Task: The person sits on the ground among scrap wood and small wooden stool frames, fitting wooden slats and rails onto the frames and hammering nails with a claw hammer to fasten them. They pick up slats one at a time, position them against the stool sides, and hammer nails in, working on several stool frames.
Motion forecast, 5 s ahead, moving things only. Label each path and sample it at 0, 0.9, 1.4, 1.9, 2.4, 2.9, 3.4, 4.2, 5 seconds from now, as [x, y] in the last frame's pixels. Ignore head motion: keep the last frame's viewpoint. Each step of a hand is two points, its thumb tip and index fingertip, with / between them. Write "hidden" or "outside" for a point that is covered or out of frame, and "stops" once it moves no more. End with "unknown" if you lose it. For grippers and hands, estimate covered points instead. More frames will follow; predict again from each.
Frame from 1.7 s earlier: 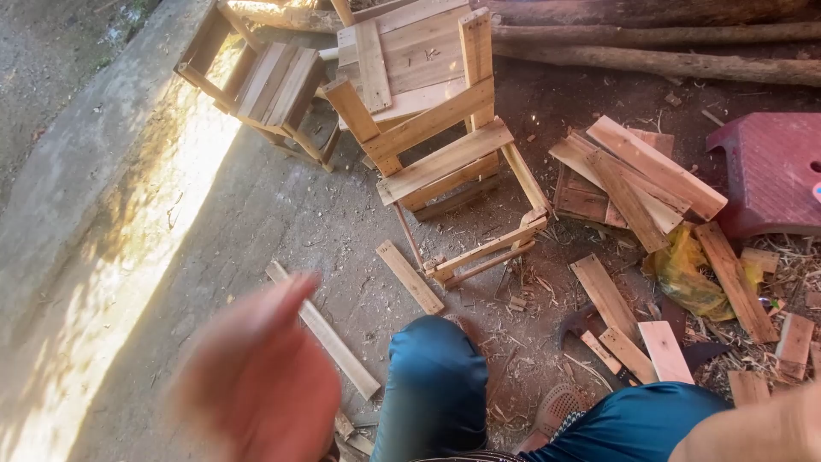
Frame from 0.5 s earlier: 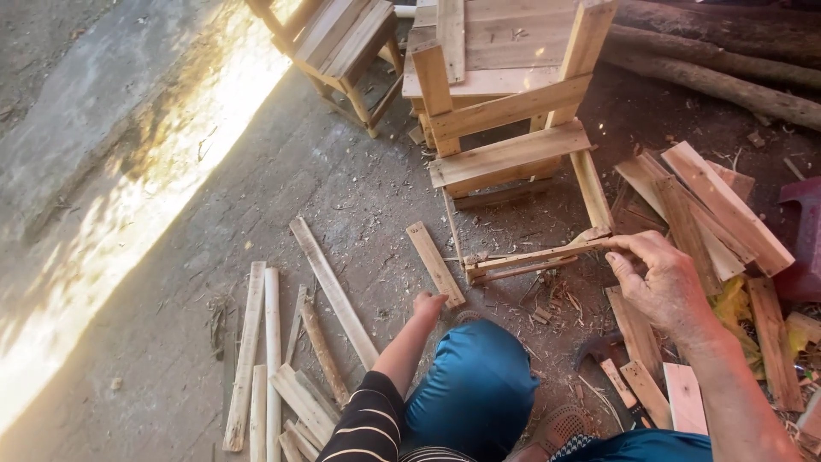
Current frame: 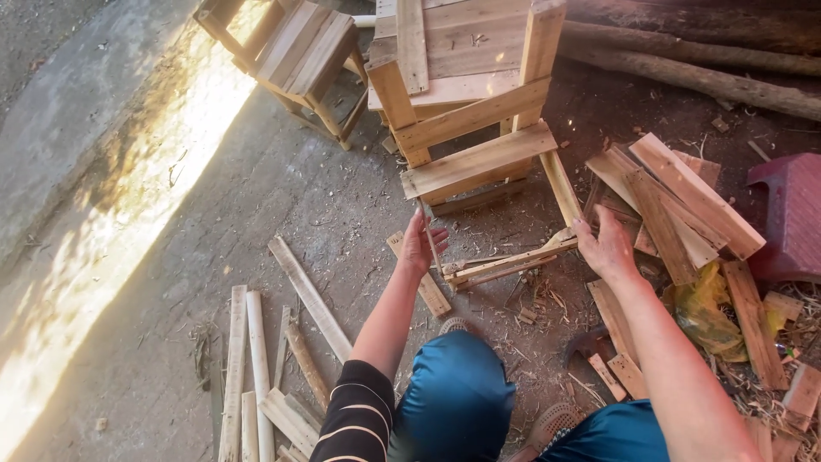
unfinished wooden chair frame: [485, 169] [488, 167] [503, 168] [506, 181] [492, 184] [458, 188] [479, 187] [477, 185] [469, 178]
left hand: [419, 208]/[429, 217] [442, 223]/[430, 207] [460, 198]/[442, 182] [504, 202]/[482, 182] [493, 207]/[464, 184] [466, 200]/[441, 182] [495, 186]/[469, 173] [485, 187]/[467, 174] [425, 257]/[400, 257]
right hand: [576, 222]/[593, 208] [571, 227]/[566, 221] [565, 256]/[558, 250] [527, 277]/[519, 281] [518, 276]/[509, 279] [491, 275]/[479, 280] [514, 265]/[497, 270] [483, 235]/[509, 207] [494, 233]/[496, 221]

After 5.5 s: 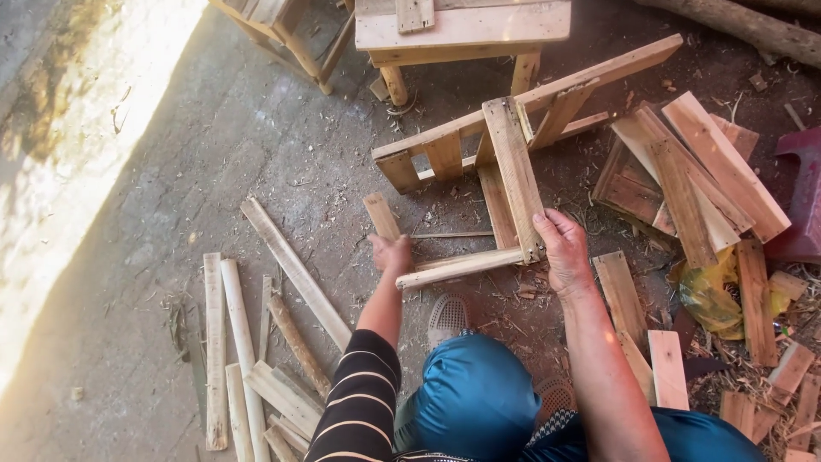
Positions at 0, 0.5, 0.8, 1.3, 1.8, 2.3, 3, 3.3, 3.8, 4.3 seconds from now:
short wooden slat with nail holes: [387, 231] [366, 208] [444, 210] [455, 200] [460, 190] [470, 183] [441, 192] [442, 191] [449, 187] [464, 194]
left hand: [406, 236]/[381, 239] [386, 202]/[359, 197] [444, 204]/[430, 191] [456, 198]/[444, 188] [457, 186]/[445, 179] [467, 179]/[459, 170] [432, 182]/[446, 169] [433, 182]/[446, 169] [434, 183]/[439, 174] [450, 188]/[446, 176]
right hand: [534, 216]/[528, 210] [534, 222]/[528, 218] [534, 230]/[530, 222] [547, 243]/[550, 230] [544, 247]/[548, 234] [535, 251]/[544, 234] stops

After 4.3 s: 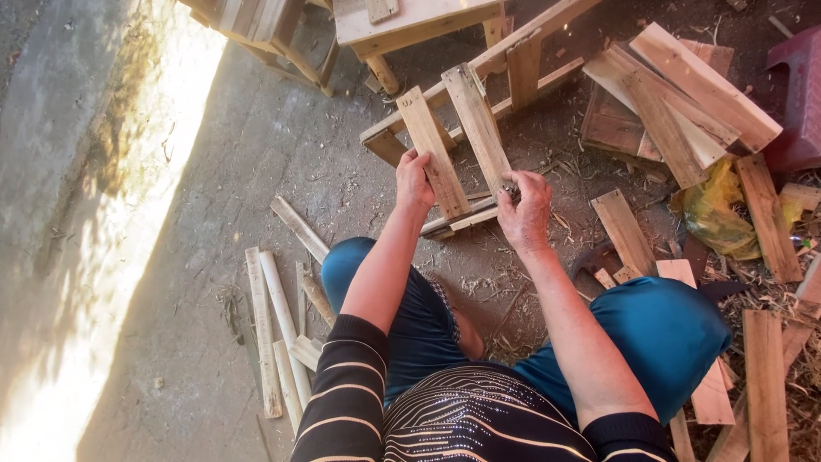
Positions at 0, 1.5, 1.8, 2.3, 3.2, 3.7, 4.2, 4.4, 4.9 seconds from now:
short wooden slat with nail holes: [432, 154] [435, 157] [442, 135] [483, 120] [423, 136] [437, 141] [434, 140] [434, 139] [425, 139]
left hand: [423, 154]/[419, 146] [429, 153]/[421, 146] [442, 139]/[434, 121] [456, 154]/[455, 138] [432, 152]/[424, 139] [434, 147]/[431, 138] [440, 154]/[438, 141] [439, 151]/[438, 141] [452, 217]/[457, 204]
right hand: [498, 194]/[503, 177] [502, 192]/[507, 174] [504, 177]/[510, 158] [487, 173]/[500, 134] [432, 172]/[445, 150] [437, 183]/[449, 148] [439, 195]/[448, 150] stops

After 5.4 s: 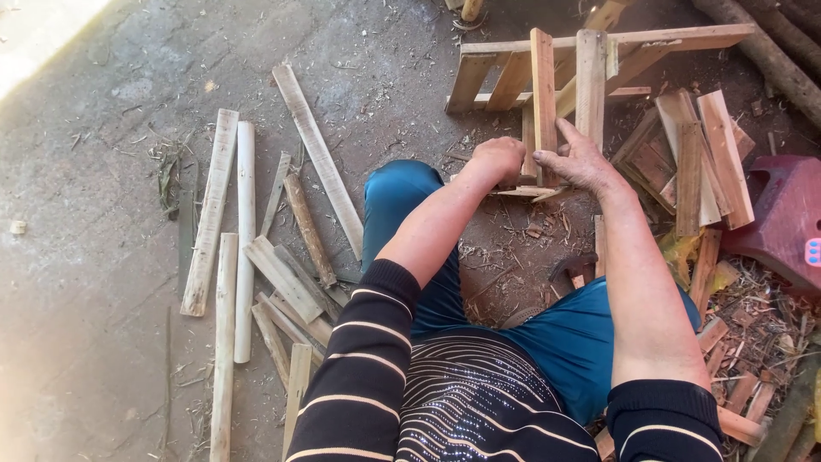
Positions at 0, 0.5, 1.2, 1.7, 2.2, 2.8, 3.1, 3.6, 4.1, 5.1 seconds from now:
short wooden slat with nail holes: [544, 96] [540, 98] [541, 107] [532, 104] [535, 104] [530, 102] [527, 108] [523, 101] [530, 108] [573, 92]
left hand: [506, 181]/[514, 170] [508, 174]/[512, 157] [523, 137]/[523, 116] [523, 131]/[519, 114] [531, 129]/[517, 111] [527, 127]/[518, 111] [524, 120]/[519, 119] [527, 141]/[517, 135] [534, 154]/[525, 145] [556, 147]/[556, 135]
right hand: [535, 156]/[559, 118] [523, 156]/[549, 117] [522, 161]/[551, 125] [515, 159]/[544, 123] [516, 155]/[544, 122] [514, 154]/[542, 119] [554, 152]/[561, 131] [546, 191]/[557, 171] [547, 187]/[550, 179] [574, 182]/[577, 167]

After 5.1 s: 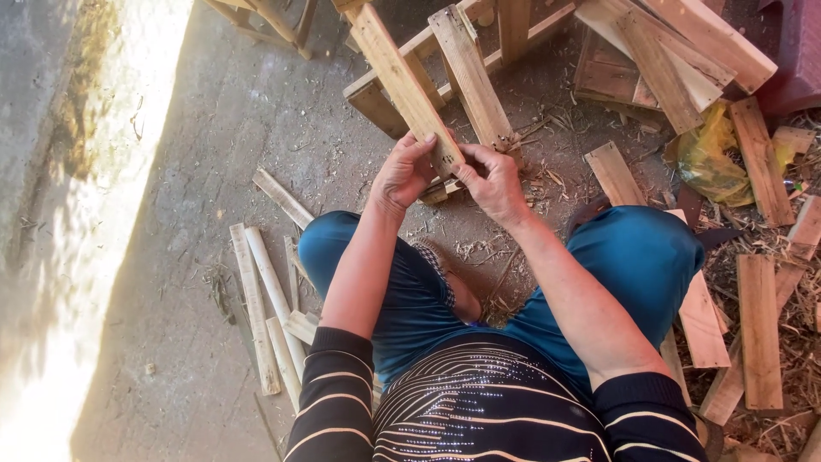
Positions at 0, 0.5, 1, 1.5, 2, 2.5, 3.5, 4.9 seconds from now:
short wooden slat with nail holes: [405, 90] [400, 106] [407, 108] [414, 96] [405, 105] [438, 107] [452, 82] [425, 96]
claw hammer: hidden hidden hidden hidden [613, 261] [621, 259] [709, 242] [597, 232]
left hand: [435, 136]/[436, 124] [414, 131]/[418, 117] [428, 135]/[424, 124] [451, 147]/[426, 113] [427, 139]/[413, 115] [450, 129]/[450, 113] [455, 92]/[458, 83] [440, 84]/[426, 64]
right hand: [446, 166]/[445, 150] [434, 189]/[434, 163] [419, 197]/[426, 180] [438, 208]/[442, 178] [635, 329]/[647, 323] [639, 280]/[654, 272] [660, 284]/[674, 269] [585, 211]/[580, 195]

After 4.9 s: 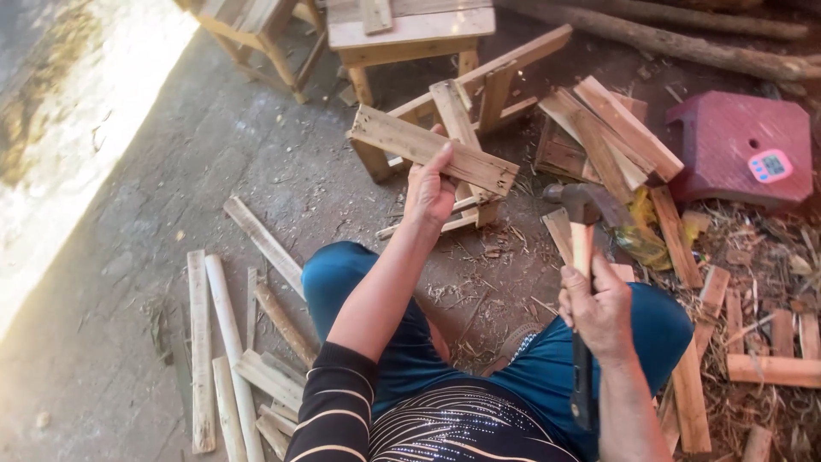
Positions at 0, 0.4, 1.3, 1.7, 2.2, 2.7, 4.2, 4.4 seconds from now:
short wooden slat with nail holes: [434, 151] [544, 207] [517, 252] [519, 272] [520, 267] [520, 267] [522, 274] [523, 275]
claw hammer: [582, 282] [785, 333] [579, 306] [580, 307] [587, 302] [583, 289] [583, 296] [587, 295]
left hand: [449, 143]/[436, 125] [563, 215]/[555, 191] [497, 248]/[496, 250] [492, 272]/[496, 261] [492, 265]/[493, 261] [491, 267]/[489, 264] [491, 271]/[489, 274] [491, 273]/[489, 276]
right hand: [574, 263]/[568, 250] [772, 312]/[748, 322] [577, 307]/[572, 304] [578, 308]/[571, 307] [589, 292]/[581, 293] [583, 280]/[583, 276] [588, 285]/[581, 287] [588, 286]/[580, 288]

